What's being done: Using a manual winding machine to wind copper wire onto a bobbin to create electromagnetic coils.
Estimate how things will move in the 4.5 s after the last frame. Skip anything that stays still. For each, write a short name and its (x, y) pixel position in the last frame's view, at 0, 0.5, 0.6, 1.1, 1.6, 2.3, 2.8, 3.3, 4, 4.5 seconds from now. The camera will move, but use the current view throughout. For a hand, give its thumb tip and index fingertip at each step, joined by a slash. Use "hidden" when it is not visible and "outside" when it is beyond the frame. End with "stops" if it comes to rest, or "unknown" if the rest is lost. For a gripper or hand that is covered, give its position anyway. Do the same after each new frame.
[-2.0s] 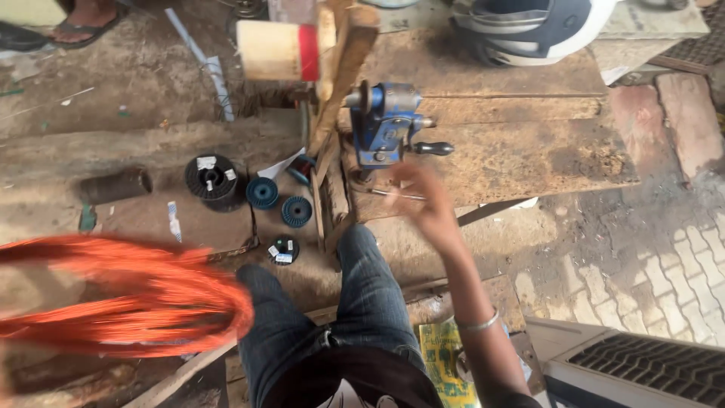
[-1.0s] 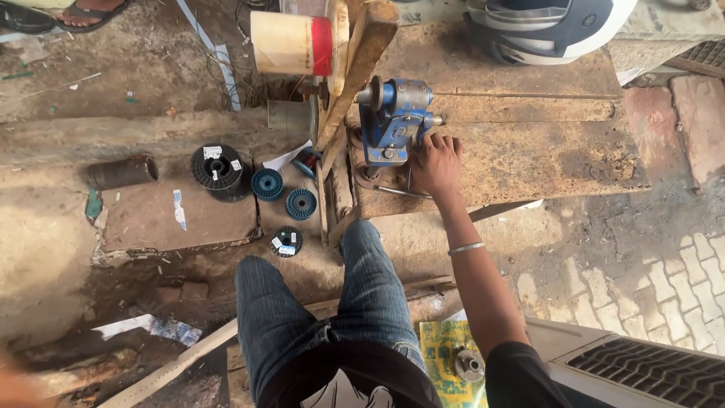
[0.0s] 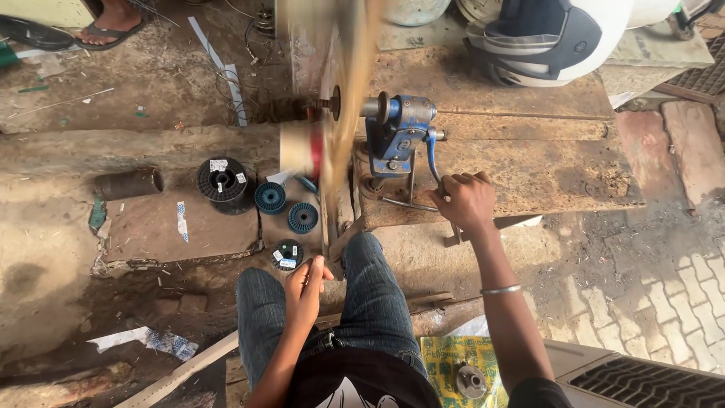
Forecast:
blue crank with black handle: (437, 181) (468, 144) (467, 131) (448, 81) (429, 140) (459, 148) (455, 79) (431, 137) (464, 143) (449, 78)
single copper wire coil: hidden (313, 91) (311, 95) (311, 101) (311, 105) (313, 104) (315, 103) (310, 107) (318, 92) (323, 90)
right hand: (430, 191)/(448, 198) (476, 117)/(479, 124) (482, 97)/(481, 107) (432, 89)/(464, 38) (411, 155)/(427, 128) (471, 137)/(471, 136) (462, 65)/(471, 31) (422, 150)/(428, 132) (471, 131)/(474, 128) (443, 75)/(468, 23)

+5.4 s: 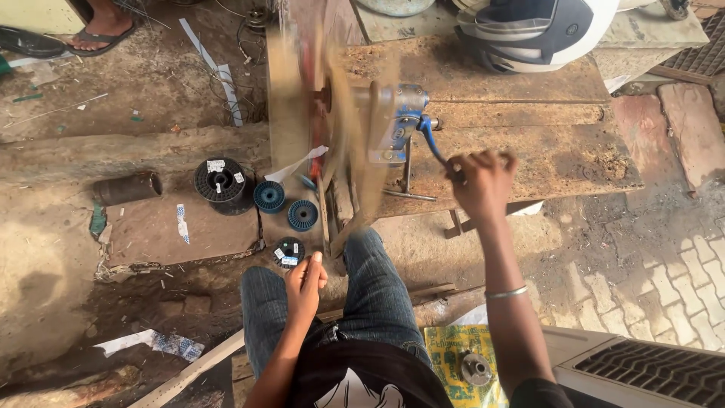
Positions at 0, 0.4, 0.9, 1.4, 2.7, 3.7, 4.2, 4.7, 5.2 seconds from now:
blue crank with black handle: (442, 160) (454, 91) (429, 121) (439, 170) (424, 157) (432, 98) (423, 164) (455, 116) (428, 114)
single copper wire coil: (317, 113) (314, 86) (305, 113) (314, 85) (316, 120) (321, 110) (310, 116) (316, 105) (315, 107)
right hand: (448, 164)/(451, 164) (467, 66)/(461, 64) (416, 118)/(417, 86) (433, 176)/(442, 175) (412, 182)/(429, 172) (432, 94)/(430, 60) (415, 181)/(427, 172) (463, 90)/(465, 87) (425, 109)/(422, 84)

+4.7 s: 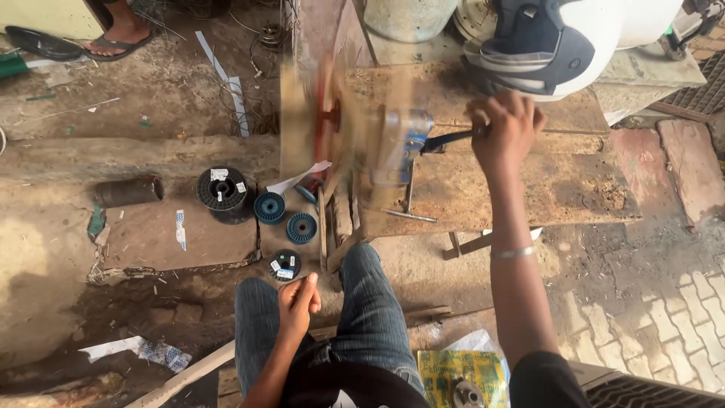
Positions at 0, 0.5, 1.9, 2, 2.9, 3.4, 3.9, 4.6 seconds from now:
blue crank with black handle: (461, 135) (434, 130) (437, 120) (436, 142) (467, 121) (437, 143) (444, 190) (443, 96)
single copper wire coil: (324, 116) (323, 117) (315, 104) (323, 131) (321, 119) (317, 127) (324, 98) (316, 97)
right hand: (470, 110)/(472, 108) (431, 126)/(430, 102) (440, 116)/(436, 92) (421, 137)/(429, 114) (470, 99)/(478, 94) (426, 142)/(431, 112) (449, 195)/(452, 197) (446, 96)/(449, 58)

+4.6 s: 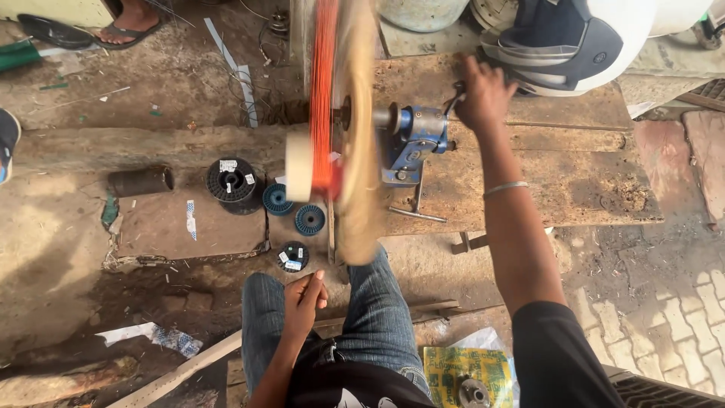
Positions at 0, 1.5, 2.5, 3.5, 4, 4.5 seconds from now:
blue crank with black handle: (453, 102) (443, 105) (432, 195) stops
wooden winding arm with two bobbins: (358, 120) (354, 123) (357, 126) (369, 123) (337, 155) (331, 146)
single copper wire coil: (323, 100) (318, 119) (318, 128) (317, 122) hidden hidden
left hand: (320, 276)/(324, 299) (317, 270)/(320, 303) (316, 249)/(331, 275) (341, 129)/(342, 100) (303, 68)/(298, 49) (279, 71)/(301, 63)
right hand: (457, 101)/(461, 61) (432, 108)/(448, 69) (375, 235)/(374, 204) (410, 74)/(396, 75) unknown

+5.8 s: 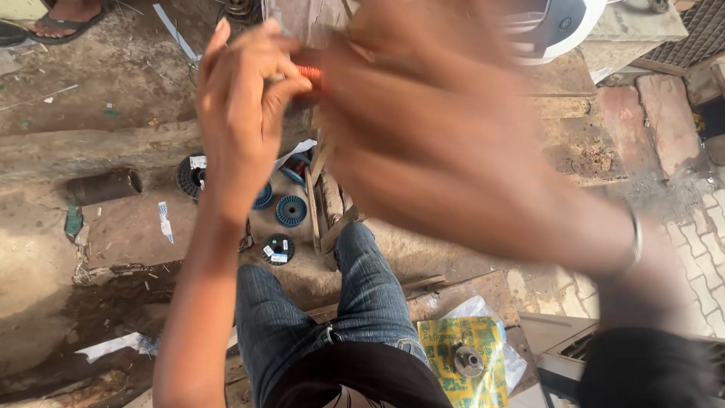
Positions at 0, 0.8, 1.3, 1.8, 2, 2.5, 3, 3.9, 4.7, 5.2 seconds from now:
wooden winding arm with two bobbins: hidden (341, 128) (339, 79) stops
single copper wire coil: (306, 77) (300, 69) (296, 64) (296, 64) (296, 64) (284, 75) (261, 82) (344, 261) (351, 250) (344, 246)
left hand: (292, 67)/(293, 77) (339, 137)/(320, 153) (330, 186)/(307, 179) (276, 37)/(296, 54) (289, 77)/(299, 91) outside/(294, 13) outside (325, 217)/(318, 222) (324, 212)/(322, 214) (309, 221)/(331, 205)
right hand: (379, 110)/(400, 109) (481, 268)/(467, 305) (386, 28)/(377, 50) outside/(421, 12) (379, 61)/(383, 65) (293, 153)/(278, 154) (279, 145)/(266, 143) (342, 214)/(337, 214) (331, 197)/(340, 200) (363, 192)/(357, 176)

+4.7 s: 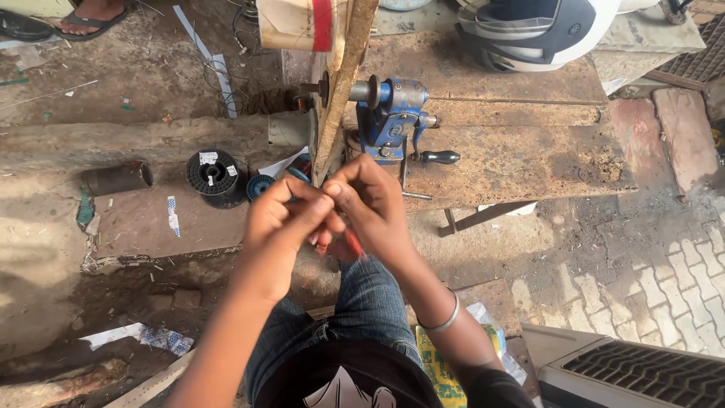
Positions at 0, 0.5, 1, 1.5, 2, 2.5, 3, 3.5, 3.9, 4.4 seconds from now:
blue crank with black handle: (434, 156) (434, 156) (434, 156) (434, 156) (434, 156) (434, 156) (434, 156) (430, 156) (453, 135) (445, 73)
wooden winding arm with two bobbins: (342, 75) (342, 75) (342, 75) (342, 75) (342, 75) (342, 75) (340, 91) (331, 95) (337, 98) (342, 100)
single copper wire coil: (344, 233) (336, 227) (329, 224) (306, 240) (324, 212) (498, 117) (509, 129) stops
left hand: (323, 199)/(321, 201) (308, 207)/(329, 192) (320, 202)/(322, 200) (319, 199)/(315, 205) (197, 172)/(203, 149) (285, 87)/(231, 41) (300, 200)/(315, 213) (313, 255)/(324, 273) (313, 255)/(323, 276) (320, 255)/(329, 276)
right hand: (331, 184)/(339, 188) (362, 180)/(356, 164) (331, 194)/(335, 187) (325, 207)/(338, 200) (398, 245)/(404, 253) (532, 172)/(522, 189) (412, 165)/(428, 158) (427, 153)/(440, 176) (490, 88)/(482, 113) (472, 11)/(473, 44)

